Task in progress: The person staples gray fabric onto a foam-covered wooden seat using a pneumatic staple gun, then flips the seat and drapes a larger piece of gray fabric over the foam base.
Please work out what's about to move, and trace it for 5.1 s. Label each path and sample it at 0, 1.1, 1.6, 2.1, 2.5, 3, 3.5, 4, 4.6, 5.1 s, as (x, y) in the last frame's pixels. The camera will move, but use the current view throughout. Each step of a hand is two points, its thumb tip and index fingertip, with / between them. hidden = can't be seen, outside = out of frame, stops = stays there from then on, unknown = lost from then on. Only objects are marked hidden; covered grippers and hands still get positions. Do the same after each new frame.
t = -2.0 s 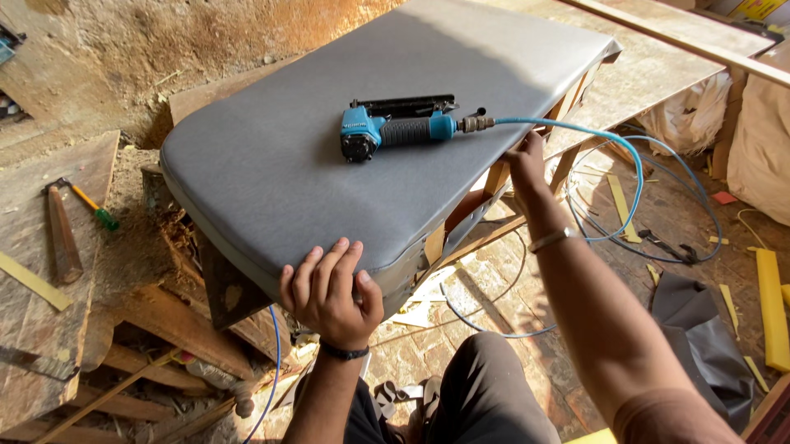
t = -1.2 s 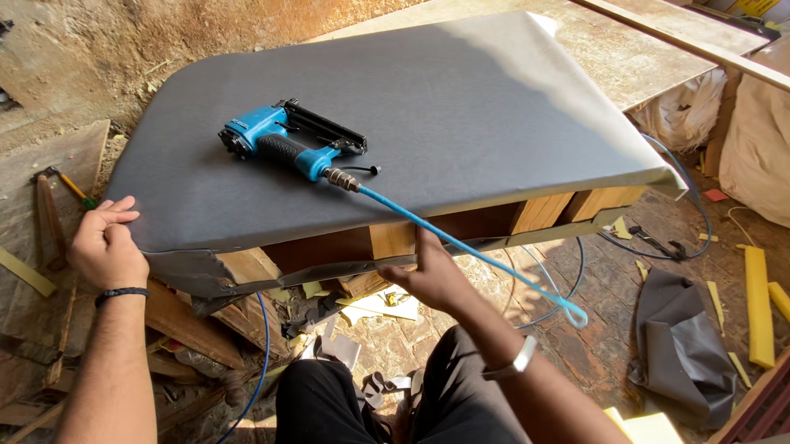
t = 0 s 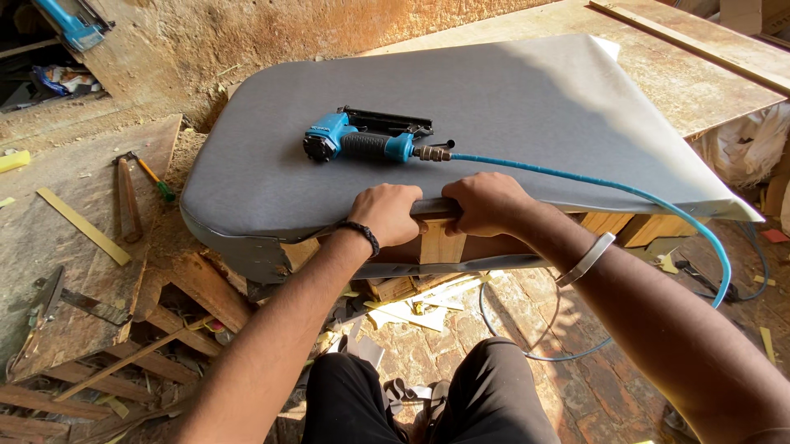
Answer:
gray upholstered wooden seat: (444, 154) (423, 172) stops
blue pneumatic staple gun: (362, 138) (360, 138) (455, 126) (492, 289) (455, 292) (352, 310) (387, 313) (363, 290) (322, 297) (313, 292)
blue air hose: (605, 185) (605, 185) (673, 237) (598, 419) (593, 368) (503, 365) outside (242, 423) outside outside
left hand: (417, 223)/(411, 207) (442, 244)/(441, 183) (450, 241)/(455, 182) (445, 245)/(452, 186) (426, 243)/(446, 188) (340, 193)/(338, 166) (347, 239)/(370, 193) (337, 234)/(361, 190) (318, 200)/(355, 185) (319, 196)/(355, 181)
right hand: (448, 236)/(459, 213) (376, 173)/(378, 128) (470, 157)/(488, 118) (499, 315)/(505, 284) (478, 322)/(479, 278) (392, 342)/(378, 295) (427, 310)/(406, 298) (405, 284)/(391, 274) (357, 287)/(339, 276) (339, 282)/(325, 272)

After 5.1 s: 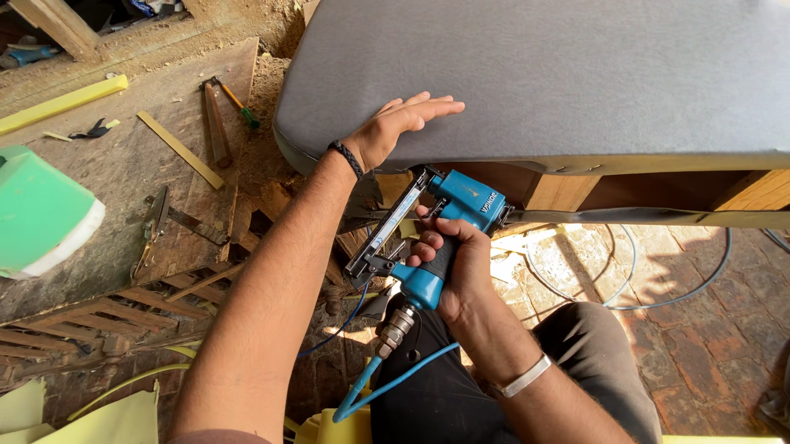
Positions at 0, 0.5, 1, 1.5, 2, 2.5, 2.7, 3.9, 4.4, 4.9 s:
blue pneumatic staple gun: (432, 232) (431, 230) (658, 293) (770, 275) (709, 267) outside (729, 290) (575, 258) (597, 255) (593, 258)
blue air hose: (348, 407) (355, 402) (504, 418) (567, 365) (558, 365) (578, 351) (519, 371) (447, 390) (488, 410) (484, 389)
left hand: (419, 122)/(458, 106) (415, 117)/(452, 100) (565, 135)/(552, 92) (670, 179)/(719, 138) (659, 178)/(716, 138) (657, 181)/(717, 139) (648, 179)/(713, 138) (553, 159)/(590, 129) (559, 143)/(595, 128) (531, 235)/(539, 196)
right hand: (438, 222)/(421, 211) (428, 221)/(417, 215) (669, 293)/(635, 274) (735, 274)/(745, 250) (681, 266)/(686, 248) outside (741, 292)/(711, 269) (588, 249)/(559, 231) (599, 244)/(576, 235) (591, 271)/(560, 237)

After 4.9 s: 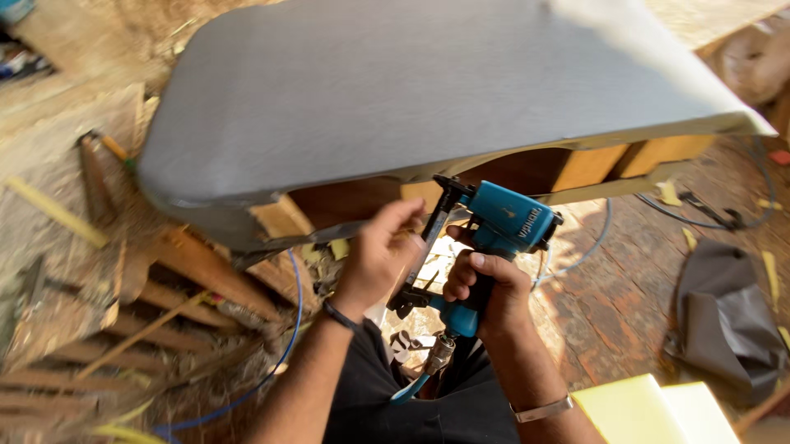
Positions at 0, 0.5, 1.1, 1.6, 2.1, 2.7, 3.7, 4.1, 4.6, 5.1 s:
blue pneumatic staple gun: (479, 247) (397, 262) (309, 249) (322, 266) (318, 258) (298, 280) (258, 267) (266, 272) (272, 267) (312, 263)
green foam container: hidden outside outside outside outside (25, 193) (39, 211) stops
strip of metal staples: hidden hidden hidden hidden hidden hidden hidden hidden outside (184, 233)
blue air hose: (407, 391) (490, 269) (297, 374) hidden hidden hidden (238, 390) (244, 389) (250, 385) (241, 401)
left hand: (420, 236)/(422, 199) (370, 306)/(340, 257) (118, 306)/(115, 298) outside outside (17, 164)/(19, 173) (10, 182)/(13, 172) (10, 179)/(19, 175) outside (164, 238)/(131, 229)
right hand: (476, 258)/(452, 233) (381, 290)/(370, 265) (309, 267)/(288, 248) (336, 282)/(305, 270) (333, 278)/(303, 272) (311, 294)/(282, 286) (270, 273)/(249, 261) (276, 279)/(258, 266) (279, 275)/(261, 263) (326, 272)/(305, 257)

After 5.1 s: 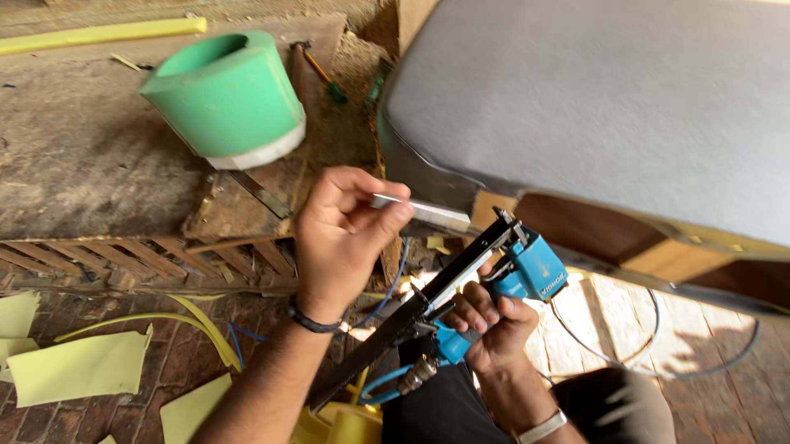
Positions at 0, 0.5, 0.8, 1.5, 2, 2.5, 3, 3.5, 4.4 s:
gray upholstered wooden seat: (617, 123) (617, 123) (617, 123) (617, 123) (617, 123) (617, 123) (617, 123) (617, 123) (565, 141)
blue pneumatic staple gun: (494, 284) (597, 341) (631, 344) (660, 344) (720, 353) (729, 349) (670, 331) outside (706, 139)
strip of metal staples: (422, 211) (567, 307) hidden hidden hidden hidden hidden hidden hidden
blue air hose: (377, 388) (444, 403) (478, 405) (506, 438) outside outside (518, 443) outside outside
left hand: (400, 207)/(376, 186) (552, 320)/(541, 302) (604, 343)/(584, 325) (616, 316)/(622, 355) (653, 294)/(642, 280) (641, 269)/(639, 267) (657, 200)/(639, 156) (684, 224)/(651, 170) (671, 213)/(672, 189)
right hand: (508, 301)/(486, 273) (604, 368)/(580, 325) (630, 369)/(608, 323) (671, 366)/(633, 317) (725, 362)/(691, 316) (730, 355)/(696, 319) (699, 343)/(686, 310) outside outside

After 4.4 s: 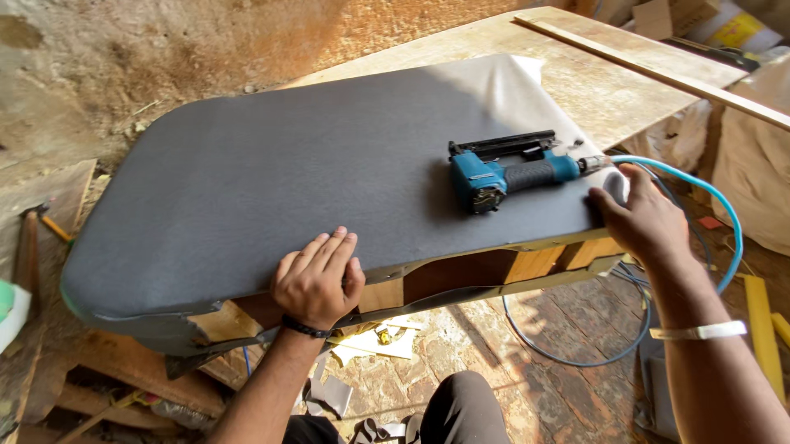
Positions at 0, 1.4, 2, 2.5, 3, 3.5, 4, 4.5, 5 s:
gray upholstered wooden seat: (346, 197) (418, 199) (404, 195) (401, 198) (401, 198) (401, 198) (424, 213) (437, 214) (437, 214)
blue pneumatic staple gun: (509, 170) (509, 170) (509, 170) (358, 163) (398, 369) (374, 370) (453, 361) (467, 388) (504, 402)
blue air hose: (716, 197) (716, 197) (716, 197) (716, 197) (575, 350) (548, 364) (583, 419) outside outside
left hand: (351, 253)/(350, 233) (370, 341)/(335, 312) (295, 344)/(280, 349) (291, 338)/(274, 350) (296, 330)/(287, 325) (294, 328)/(285, 321) (360, 319)/(343, 299) (426, 317)/(395, 281) (435, 326)/(426, 310)
right hand: (597, 193)/(624, 170) (446, 279)/(441, 258) (405, 261)/(393, 255) (325, 223)/(340, 155) (388, 408)/(349, 352) (379, 419)/(348, 364) (444, 433)/(430, 359) outside/(445, 380) outside/(471, 390)

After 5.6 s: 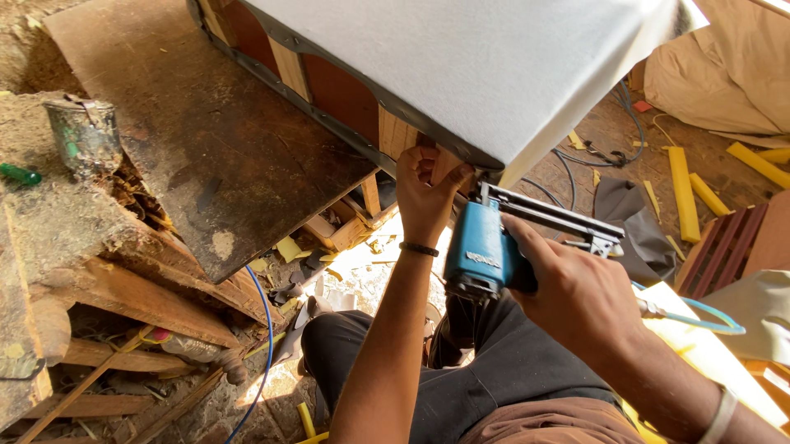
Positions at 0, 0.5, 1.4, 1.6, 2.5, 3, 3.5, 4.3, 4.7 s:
gray upholstered wooden seat: (469, 62) (469, 62) (461, 8) (403, 30) (406, 49) stops
blue pneumatic staple gun: (504, 247) (495, 244) (598, 196) (617, 184) (606, 149) (574, 153) (548, 182) (512, 186) (489, 198)
blue air hose: (716, 321) (721, 338) (749, 293) (742, 289) (637, 272) (552, 259) (648, 262) (645, 245) (631, 232)
left hand: (470, 167)/(436, 155) (408, 184)/(405, 174) (413, 169)/(400, 153) (277, 176)/(259, 161) (519, 124)/(517, 73) (546, 122)/(550, 114) (546, 106)/(547, 97) (464, 138)/(463, 70) (414, 155)/(406, 67)
right hand: (508, 282)/(506, 210) (514, 275)/(513, 229) (577, 237)/(594, 215) (585, 216)/(591, 221) (552, 153)/(568, 147) (533, 173)/(545, 174) (538, 201)/(543, 179) (512, 209)/(518, 174) (491, 224)/(494, 182)

